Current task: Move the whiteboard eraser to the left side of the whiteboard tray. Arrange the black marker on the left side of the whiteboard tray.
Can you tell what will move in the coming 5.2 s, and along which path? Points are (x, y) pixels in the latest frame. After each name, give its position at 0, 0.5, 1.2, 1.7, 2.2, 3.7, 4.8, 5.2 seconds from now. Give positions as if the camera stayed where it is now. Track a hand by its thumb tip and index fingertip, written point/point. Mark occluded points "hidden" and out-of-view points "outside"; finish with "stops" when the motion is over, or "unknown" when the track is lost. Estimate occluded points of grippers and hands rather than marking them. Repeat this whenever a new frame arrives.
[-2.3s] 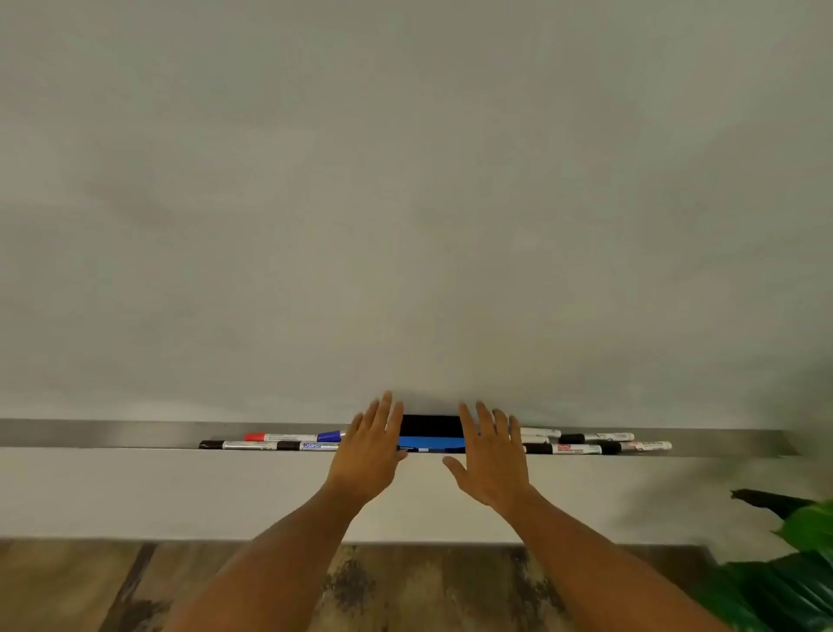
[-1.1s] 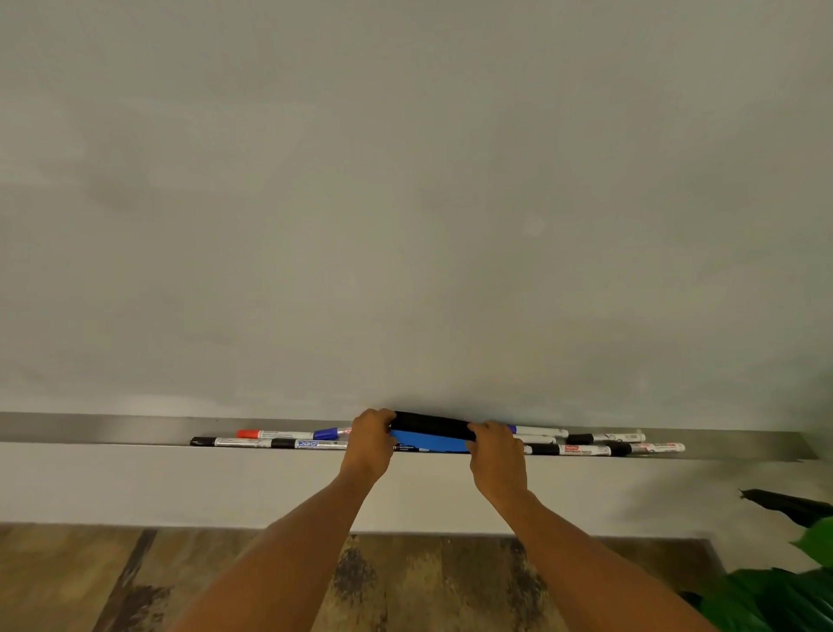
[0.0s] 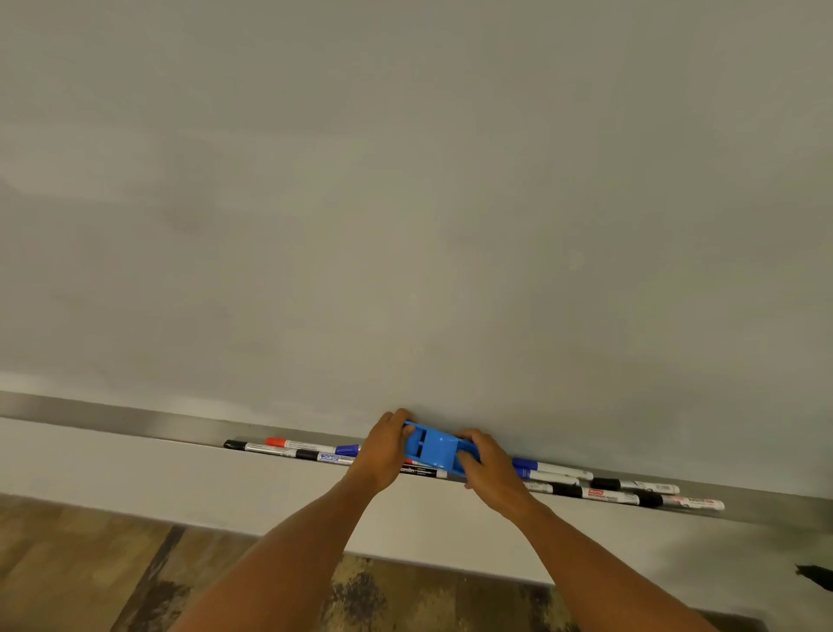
blue whiteboard eraser: (439, 448) (407, 440) (312, 429) (194, 418) (136, 414) (105, 415) stops
left hand: (409, 423)/(411, 425) (397, 445)/(381, 410) (288, 442)/(291, 400) (161, 428)/(170, 392) (97, 421)/(107, 386) (72, 442)/(70, 397) (269, 456)/(270, 437) (262, 449)/(271, 439)
right hand: (458, 452)/(456, 437) (412, 461)/(421, 425) (327, 447)/(330, 406) (193, 434)/(200, 398) (133, 424)/(138, 392) (122, 444)/(114, 413) (314, 443)/(314, 433) (325, 471)/(337, 456)

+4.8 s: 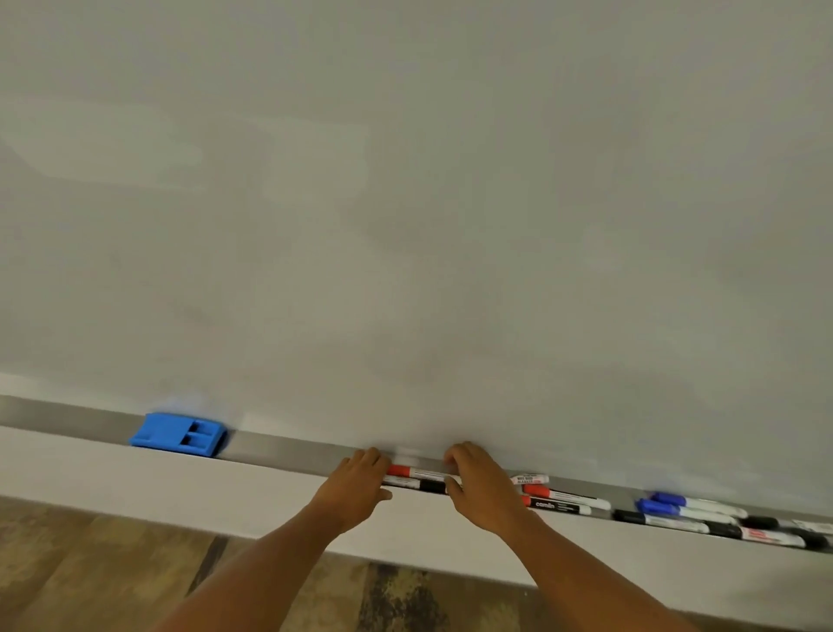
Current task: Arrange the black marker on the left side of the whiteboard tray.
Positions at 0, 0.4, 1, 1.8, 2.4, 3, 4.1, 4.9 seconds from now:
black-capped marker: (396, 481) (396, 481) (422, 471) (483, 468) (484, 468) (454, 457) (291, 458) (285, 466)
black-capped marker: (436, 487) (436, 487) (446, 487) hidden hidden (470, 474) (293, 451) (285, 458)
black-capped marker: (661, 521) (661, 521) (661, 521) (661, 521) (654, 521) (584, 486) (388, 474) (320, 453)
left hand: (390, 488)/(385, 466) (379, 479)/(385, 467) (424, 487)/(421, 464) (469, 483)/(485, 470) (475, 482)/(490, 465) (439, 478)/(463, 464) (257, 469)/(270, 452) (263, 458)/(282, 433)
right hand: (447, 476)/(446, 465) (457, 506)/(465, 489) (464, 501)/(457, 484) (554, 493)/(556, 465) (647, 537)/(640, 512) (570, 497)/(572, 474) (360, 474)/(380, 466) (324, 462)/(313, 443)

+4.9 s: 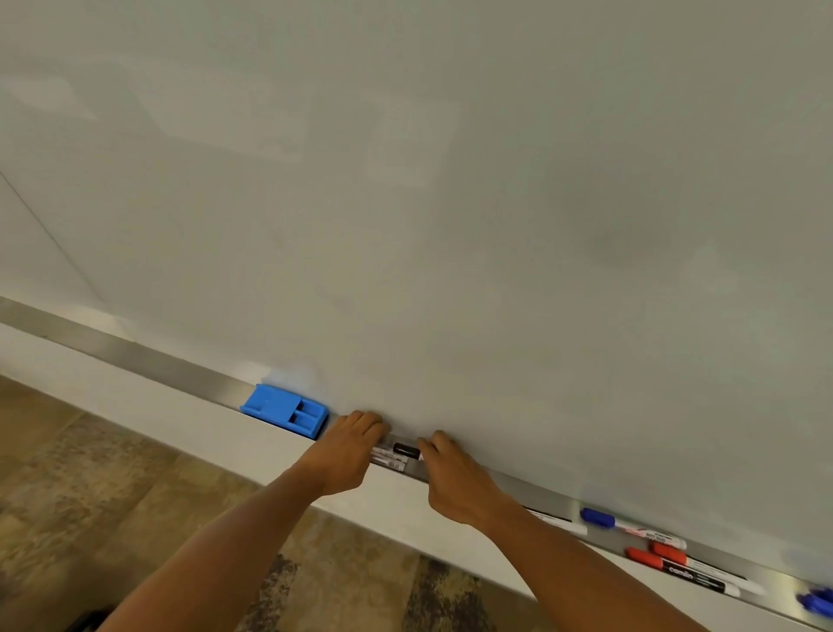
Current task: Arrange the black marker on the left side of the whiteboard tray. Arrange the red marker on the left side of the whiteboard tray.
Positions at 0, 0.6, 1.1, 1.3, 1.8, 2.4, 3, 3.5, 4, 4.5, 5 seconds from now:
black-capped marker: (380, 460) (366, 457) (369, 458) (370, 458) (346, 447) stops
black-capped marker: (383, 453) (369, 450) (372, 449) (373, 449) (350, 438) stops
black-capped marker: (419, 455) (376, 437) (375, 439) (375, 438) (358, 431) stops
red-capped marker: (547, 520) (547, 520) (547, 520) (547, 520) (547, 520) (539, 515) (541, 519) (561, 518) (564, 515) (564, 515) (530, 504)
pair of red-capped markers: (695, 571) (695, 571) (695, 571) (695, 571) (695, 571) (695, 571) (695, 571) (693, 567) (697, 566) (691, 574) (640, 531)
left hand: (367, 452)/(387, 429) (345, 437)/(363, 424) (354, 449)/(354, 438) (359, 449)/(357, 435) (437, 463)/(431, 456) (548, 530)/(538, 503) (544, 523)/(550, 512) (569, 535)/(569, 523) (570, 531)/(567, 520) (583, 525)/(564, 513) (520, 508)/(538, 497)
right hand: (432, 471)/(419, 447) (408, 464)/(388, 436) (404, 473)/(389, 442) (405, 475)/(389, 443) (484, 494)/(464, 465) (613, 552)/(602, 531) (673, 603)/(688, 577) (671, 586)/(672, 557) (704, 597)/(693, 552) (685, 583)/(688, 559) (635, 549)/(630, 521)

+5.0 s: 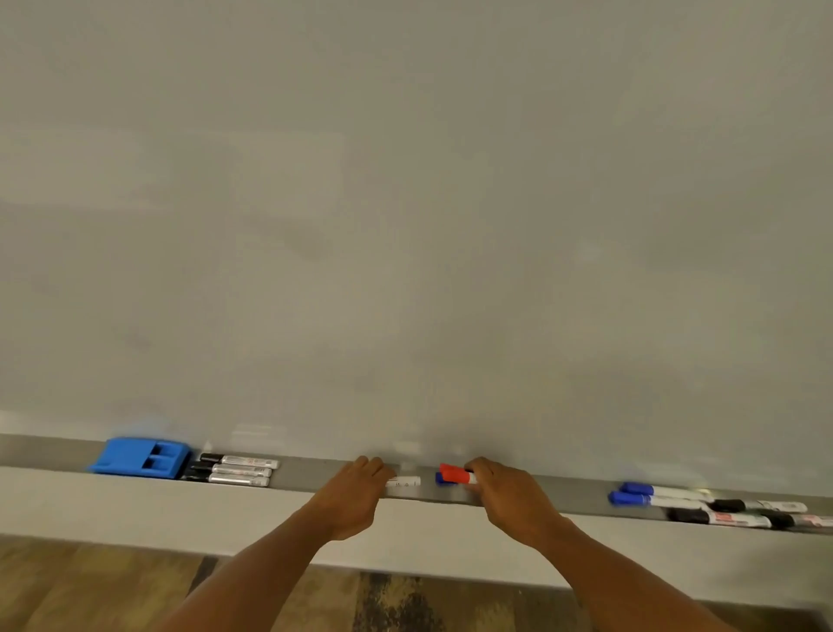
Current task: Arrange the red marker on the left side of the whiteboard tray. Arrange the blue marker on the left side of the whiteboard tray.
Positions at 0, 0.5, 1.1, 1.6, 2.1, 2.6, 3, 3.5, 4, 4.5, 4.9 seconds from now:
red-capped marker: (394, 482) (335, 479) (330, 487) (317, 487) (309, 486) stops
pair of red-capped markers: (470, 477) (399, 473) (357, 468) (318, 473) (312, 472) (302, 469) (303, 470) (305, 470) (317, 469) stops
blue-capped marker: (446, 481) (446, 481) (446, 481) (446, 481) (446, 481) (446, 481) (446, 481) (446, 481) (446, 481) (474, 479) (483, 479)
left hand: (374, 487)/(392, 474) (306, 484)/(340, 462) (314, 479)/(323, 462) (290, 470)/(304, 461) (279, 469)/(295, 463) (268, 467)/(278, 455) (259, 472)/(277, 460) (270, 469)/(283, 458) (266, 480)/(297, 460) (383, 474)/(393, 459) (454, 485)/(460, 465)
right hand: (473, 494)/(467, 472) (401, 486)/(397, 466) (384, 487)/(358, 457) (338, 481)/(320, 459) (328, 501)/(319, 456) (323, 485)/(314, 459) (330, 486)/(317, 469) (340, 486)/(321, 464) (391, 495)/(380, 479) (467, 512)/(458, 487) (527, 522)/(524, 494)

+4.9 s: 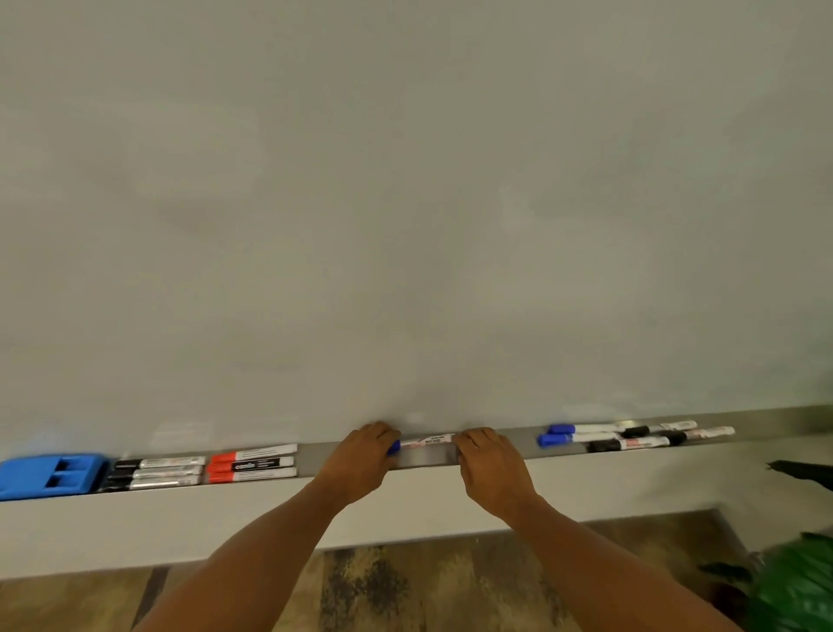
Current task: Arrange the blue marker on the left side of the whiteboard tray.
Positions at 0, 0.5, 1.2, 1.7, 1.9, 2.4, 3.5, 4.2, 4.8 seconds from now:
blue-capped marker: (422, 442) (448, 442) (468, 449) (495, 434) (494, 431) (493, 424) (477, 434) (385, 456) (360, 466)
pair of blue-capped markers: (581, 434) (581, 434) (576, 437) (567, 439) (561, 441) (557, 432) (540, 422) (423, 434) (387, 441)
left hand: (394, 452)/(399, 432) (419, 454)/(437, 450) (435, 453)/(459, 441) (470, 446)/(483, 437) (469, 446)/(482, 433) (474, 437)/(484, 433) (460, 440)/(467, 437) (361, 459)/(377, 449) (339, 461)/(348, 458)
right hand: (465, 475)/(460, 450) (522, 460)/(516, 439) (573, 457)/(575, 439) (569, 454)/(560, 434) (561, 456)/(552, 438) (569, 447)/(552, 428) (548, 446)/(535, 415) (442, 461)/(416, 429) (406, 466)/(378, 432)

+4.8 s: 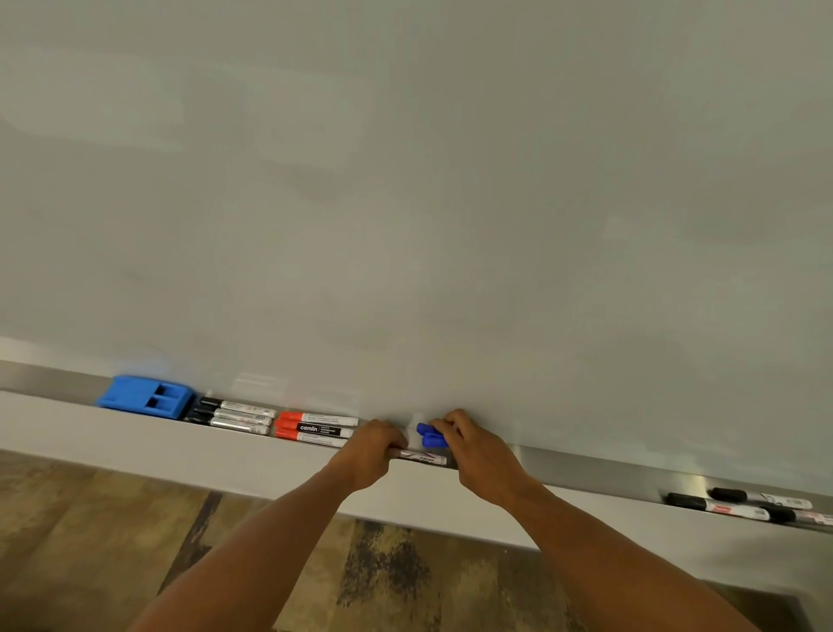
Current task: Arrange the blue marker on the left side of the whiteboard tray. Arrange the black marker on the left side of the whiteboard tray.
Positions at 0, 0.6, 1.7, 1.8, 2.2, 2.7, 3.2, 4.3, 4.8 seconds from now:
blue-capped marker: (415, 456) (395, 454) stops
pair of blue-capped markers: (444, 437) (406, 435) (395, 431) (394, 430) (383, 433) (387, 433) (414, 438) stops
pair of black-capped markers: (777, 508) (777, 508) (777, 508) (777, 508) (777, 508) (777, 508) (777, 508) (777, 508) (745, 504)
left hand: (395, 446)/(404, 445) (379, 438)/(387, 430) (352, 434)/(368, 426) (351, 436)/(368, 428) (356, 432)/(361, 420) (363, 428)/(369, 418) (404, 427)/(401, 429) (669, 496)/(668, 475) (710, 518)/(707, 490)
right hand: (460, 467)/(438, 426) (416, 450)/(406, 421) (404, 451)/(396, 418) (404, 452)/(395, 419) (397, 456)/(389, 431) (405, 455)/(389, 432) (451, 463)/(448, 456) (694, 499)/(693, 482) (751, 521)/(773, 494)

